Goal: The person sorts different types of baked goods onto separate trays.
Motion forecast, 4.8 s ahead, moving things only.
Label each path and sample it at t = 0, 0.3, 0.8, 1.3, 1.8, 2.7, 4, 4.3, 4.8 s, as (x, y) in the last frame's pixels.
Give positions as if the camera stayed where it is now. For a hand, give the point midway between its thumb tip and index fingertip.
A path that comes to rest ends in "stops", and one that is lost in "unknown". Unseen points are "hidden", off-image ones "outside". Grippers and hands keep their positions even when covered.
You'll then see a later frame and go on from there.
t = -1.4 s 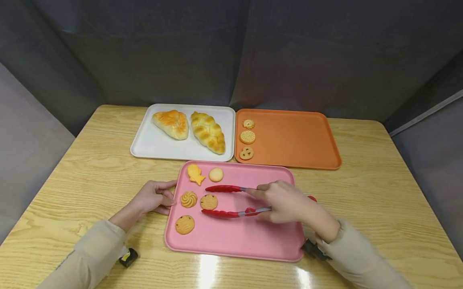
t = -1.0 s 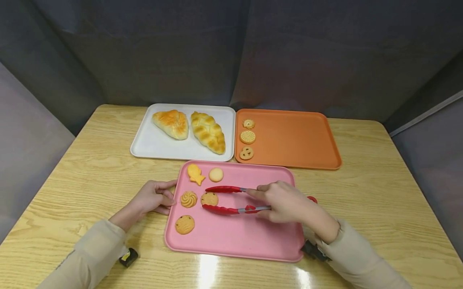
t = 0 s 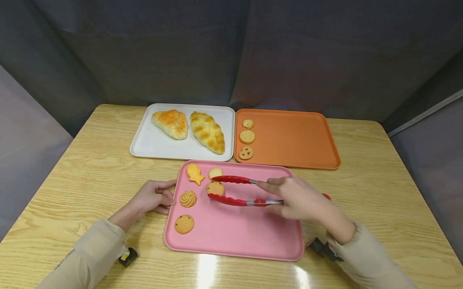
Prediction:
red kitchen tongs: (260, 193) (265, 189) (275, 180) (286, 171) (293, 162) (302, 142) (297, 126) (294, 126) (291, 129)
chocolate chip cookie: (215, 189) (219, 185) (229, 174) (242, 161) (250, 152) (265, 131) (268, 117) (268, 118) (266, 120)
right hand: (265, 195) (272, 190) (284, 184) (294, 175) (300, 166) (308, 147) (302, 128) (300, 129) (297, 132)

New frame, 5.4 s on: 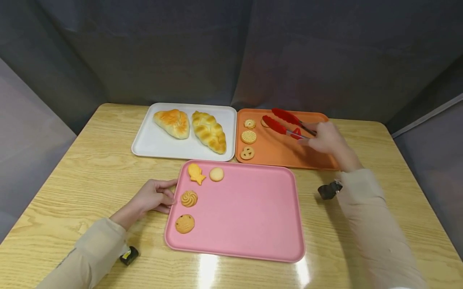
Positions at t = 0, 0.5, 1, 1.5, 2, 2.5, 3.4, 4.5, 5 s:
red kitchen tongs: (300, 129) (306, 132) (300, 144) (287, 156) (273, 167) (262, 174) (254, 178) (259, 177) (268, 172)
small pale round cookie: (216, 174) (216, 174) (216, 174) (216, 174) (216, 174) (216, 174) (216, 174) (218, 172) (226, 164)
right hand: (304, 132) (311, 136) (306, 148) (294, 159) (281, 169) (269, 176) (260, 180) (266, 178) (277, 173)

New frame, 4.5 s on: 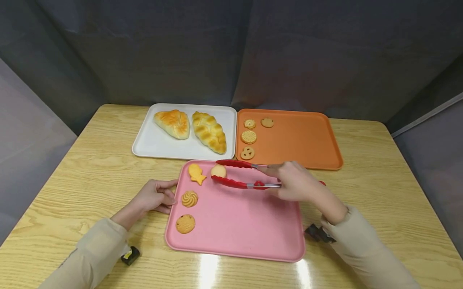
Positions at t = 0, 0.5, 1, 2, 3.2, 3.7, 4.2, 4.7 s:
red kitchen tongs: (259, 177) (269, 172) (283, 162) (303, 148) (299, 146) (301, 147) (298, 153) (289, 159)
small pale round cookie: (218, 172) (227, 164) (241, 152) (263, 135) (267, 136) stops
right hand: (266, 178) (277, 172) (291, 164) (309, 153) (305, 149) (307, 150) (305, 157) (302, 161)

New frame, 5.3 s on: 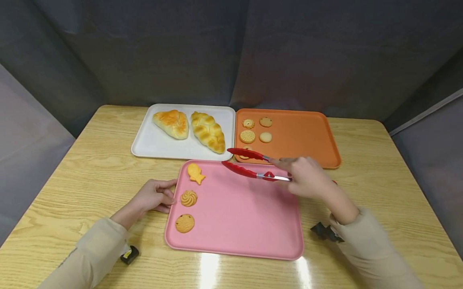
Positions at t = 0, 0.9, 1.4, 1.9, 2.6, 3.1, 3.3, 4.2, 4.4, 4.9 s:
red kitchen tongs: (269, 168) (241, 176) (232, 178) (230, 178) (231, 178) (234, 178) (237, 177) (254, 174) (260, 172) (275, 167)
fish-shaped cookie: (195, 173) (195, 173) (195, 173) (195, 173) (200, 173) (202, 173) (205, 172) (220, 165) (225, 162) (241, 156)
right hand: (281, 168) (249, 178) (239, 180) (237, 180) (237, 181) (240, 181) (243, 181) (264, 175) (269, 174) (285, 170)

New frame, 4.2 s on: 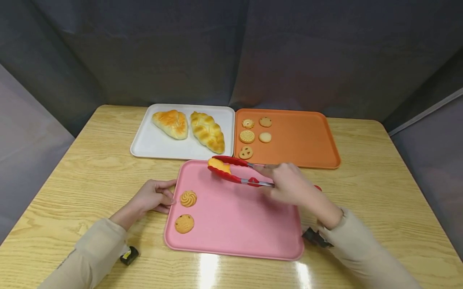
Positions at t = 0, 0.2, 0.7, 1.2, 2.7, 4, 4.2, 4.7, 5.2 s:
red kitchen tongs: (253, 174) (260, 172) (275, 167) (291, 164) (298, 161) (260, 188) (254, 190) (239, 192) (231, 194)
fish-shaped cookie: (219, 165) (224, 162) (241, 156) (257, 152) (265, 153) stops
right hand: (264, 175) (269, 174) (284, 170) (298, 169) (304, 166) (267, 191) (260, 192) (246, 194) (238, 196)

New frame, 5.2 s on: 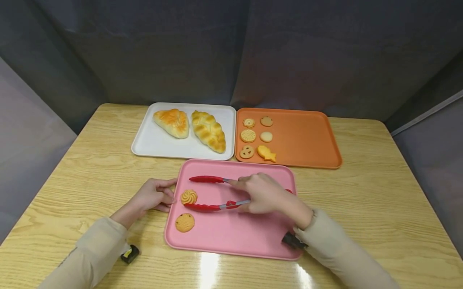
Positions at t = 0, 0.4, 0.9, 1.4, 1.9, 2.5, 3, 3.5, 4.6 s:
red kitchen tongs: (232, 193) (230, 194) (230, 195) (234, 192) (239, 190) (253, 183) (265, 178) (278, 172) (302, 156)
swirl butter cookie: (189, 197) (189, 197) (190, 195) (192, 191) (197, 187) (211, 178) (223, 169) (237, 160) (263, 141)
right hand: (239, 195) (237, 196) (237, 196) (240, 195) (246, 193) (261, 185) (273, 180) (287, 175) (308, 160)

